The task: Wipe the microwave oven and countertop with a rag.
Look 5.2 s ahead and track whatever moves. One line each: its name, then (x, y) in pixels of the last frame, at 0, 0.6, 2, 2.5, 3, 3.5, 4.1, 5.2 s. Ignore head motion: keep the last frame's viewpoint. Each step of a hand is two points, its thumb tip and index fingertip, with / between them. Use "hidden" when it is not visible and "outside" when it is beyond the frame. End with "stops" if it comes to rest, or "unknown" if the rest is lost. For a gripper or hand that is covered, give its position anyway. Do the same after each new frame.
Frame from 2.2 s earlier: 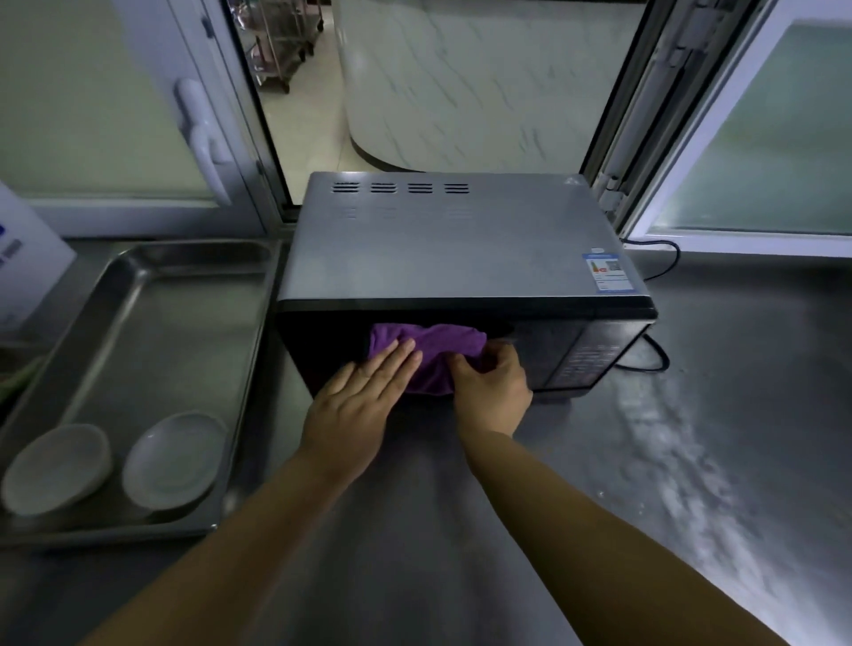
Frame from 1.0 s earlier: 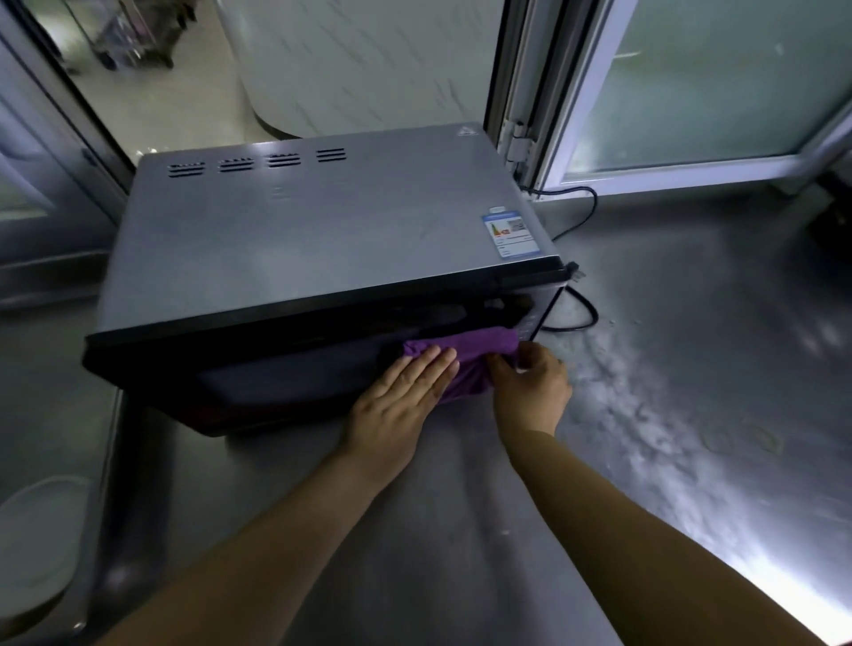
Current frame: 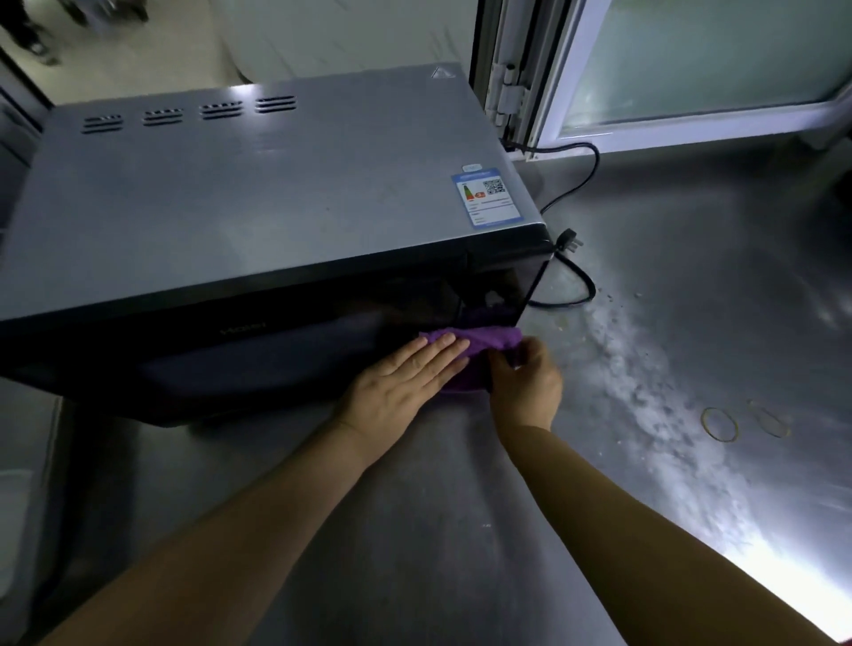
purple cleaning rag: (473, 356) (244, 419) (494, 395) (515, 297) (499, 311) (485, 349) (435, 309) (360, 312)
left hand: (429, 387)/(470, 357) (189, 442)/(230, 408) (363, 362)/(379, 327) (297, 289)/(321, 192) (303, 284)/(324, 192) (305, 277)/(322, 188) (304, 280)/(323, 195) (137, 271)/(191, 202)
right hand: (494, 350)/(503, 355) (280, 403)/(293, 404) (525, 377)/(542, 383) (520, 277)/(529, 274) (454, 316)/(506, 296) (472, 351)/(505, 343) (404, 316)/(482, 293) (346, 307)/(431, 287)

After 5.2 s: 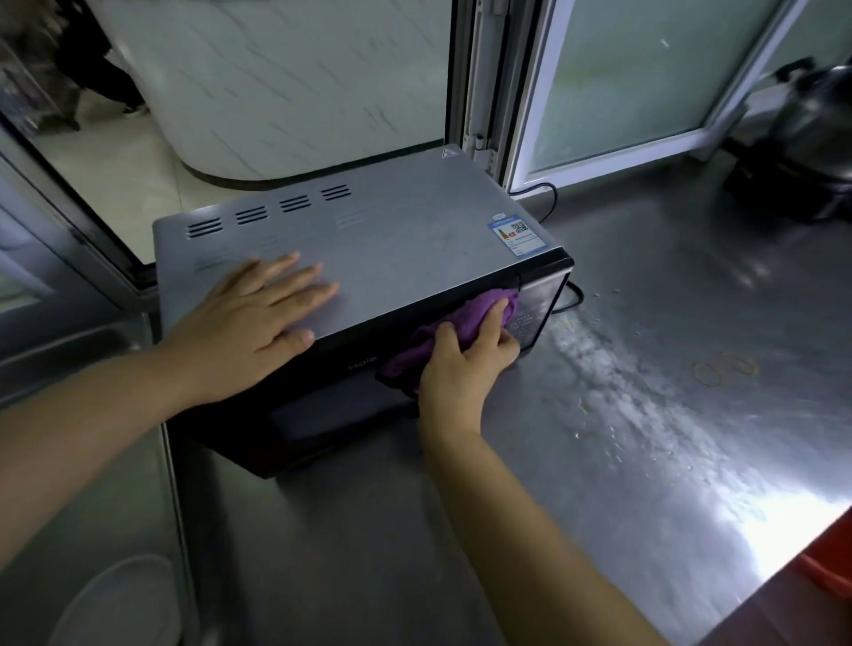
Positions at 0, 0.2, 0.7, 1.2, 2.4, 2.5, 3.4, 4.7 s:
purple cleaning rag: (455, 330) (454, 341) (436, 391) (398, 360) (355, 396) (361, 419) (293, 423) (279, 470)
left hand: (315, 326)/(332, 272) (319, 342)/(334, 278) (322, 354)/(339, 283) (319, 357)/(338, 285) (280, 340)/(304, 308) (275, 339)/(301, 307) stops
right hand: (448, 328)/(502, 302) (447, 341)/(497, 317) (436, 386)/(454, 372) (385, 358)/(441, 326) (341, 398)/(396, 368) (351, 421)/(399, 395) (271, 428)/(332, 379) (264, 470)/(311, 442)

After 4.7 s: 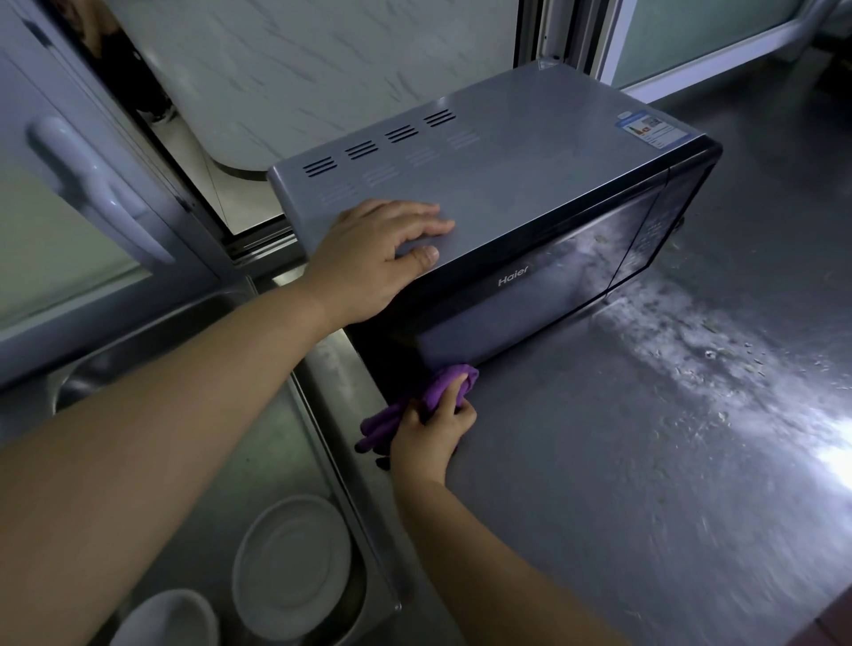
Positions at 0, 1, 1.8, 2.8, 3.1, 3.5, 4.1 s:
purple cleaning rag: (422, 402) (402, 410) (522, 354) (709, 193) (746, 159) (692, 195) (704, 126)
left hand: (434, 248)/(449, 220) (435, 247)/(450, 219) (488, 214)/(466, 215) (635, 133)/(617, 106) (637, 134)/(622, 104) (665, 95)/(626, 89) (647, 90)/(617, 90)
right hand: (410, 402)/(446, 374) (388, 417)/(429, 383) (535, 352)/(535, 335) (715, 194)/(707, 142) (744, 144)/(734, 104) (697, 185)/(666, 176) (719, 130)/(685, 114)

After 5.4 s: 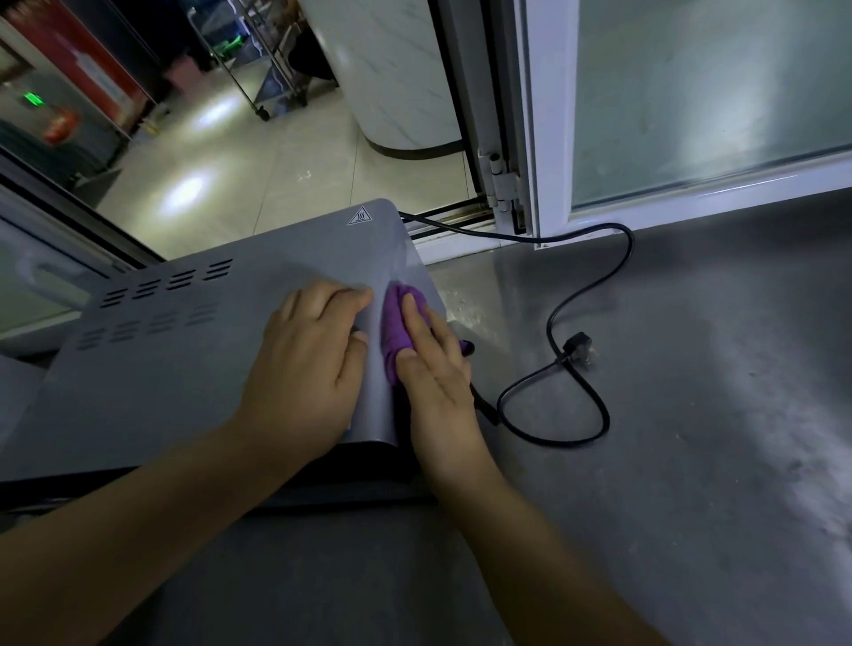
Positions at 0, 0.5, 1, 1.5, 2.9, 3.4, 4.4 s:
purple cleaning rag: (405, 333) (441, 346) (391, 302) (433, 312) (440, 329) (426, 367) (419, 302)
right hand: (398, 344)/(406, 286) (437, 331)/(441, 304) (391, 314)/(388, 259) (426, 273)/(421, 258) (429, 284)/(428, 274) (423, 385)/(426, 330) (417, 296)/(418, 255)

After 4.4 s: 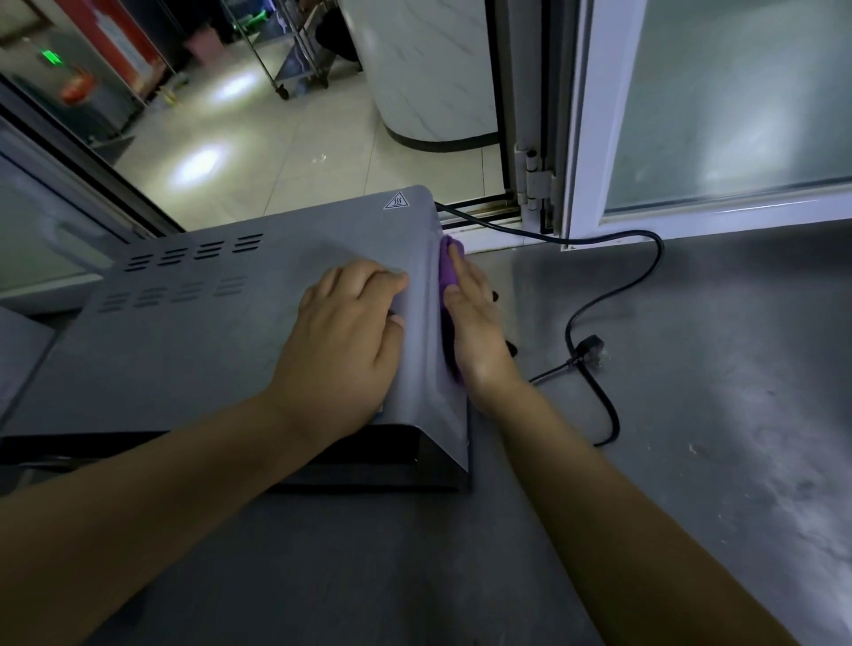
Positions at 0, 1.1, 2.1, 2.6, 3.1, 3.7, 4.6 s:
purple cleaning rag: (450, 293) (441, 247) (469, 429) (443, 497) (393, 500) outside (391, 548)
left hand: (389, 313)/(398, 285) (390, 309)/(399, 280) (389, 315)/(398, 284) (384, 314)/(390, 291) (324, 364)/(359, 332) outside/(111, 605) outside
right hand: (449, 287)/(452, 246) (445, 231)/(444, 192) (469, 403)/(474, 365) (441, 453)/(438, 407) (394, 456)/(397, 389) (344, 628)/(362, 587) (351, 561)/(374, 503)

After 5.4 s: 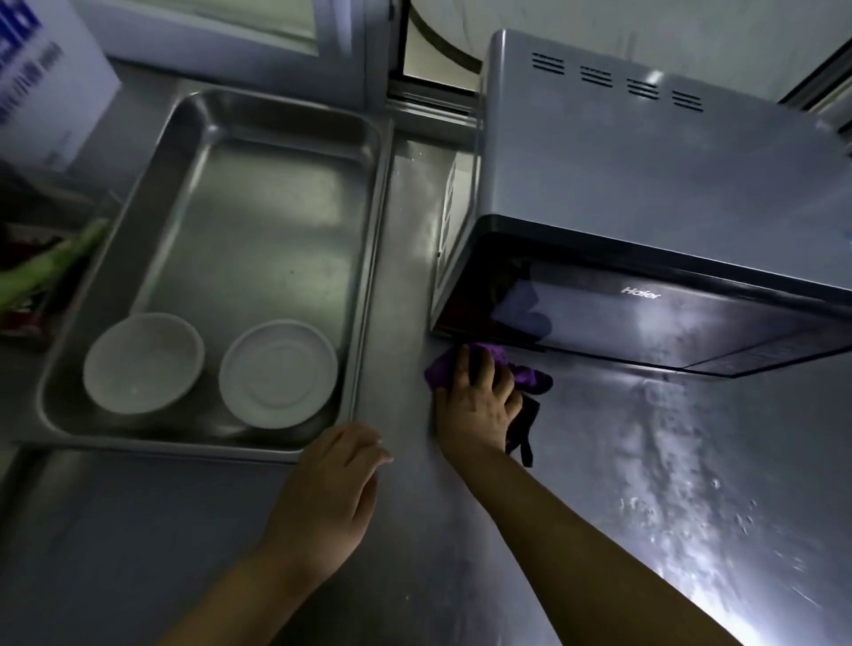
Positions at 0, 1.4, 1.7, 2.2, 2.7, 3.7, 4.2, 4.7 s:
purple cleaning rag: (485, 378) (398, 364) (402, 343) (396, 505) (422, 380) (464, 465) (491, 527) (530, 530)
left hand: (369, 489)/(385, 463) (312, 472)/(330, 421) (310, 463)/(328, 418) (294, 459)/(304, 415) (291, 532)/(297, 486) outside/(349, 643) (394, 626)/(388, 587) (465, 613)/(451, 576)
right hand: (438, 385)/(466, 344) (367, 401)/(367, 348) (369, 375)/(365, 329) (375, 582)/(357, 523) (412, 421)/(391, 370) (459, 502)/(431, 465) (474, 581)/(452, 530) (533, 577)/(500, 541)

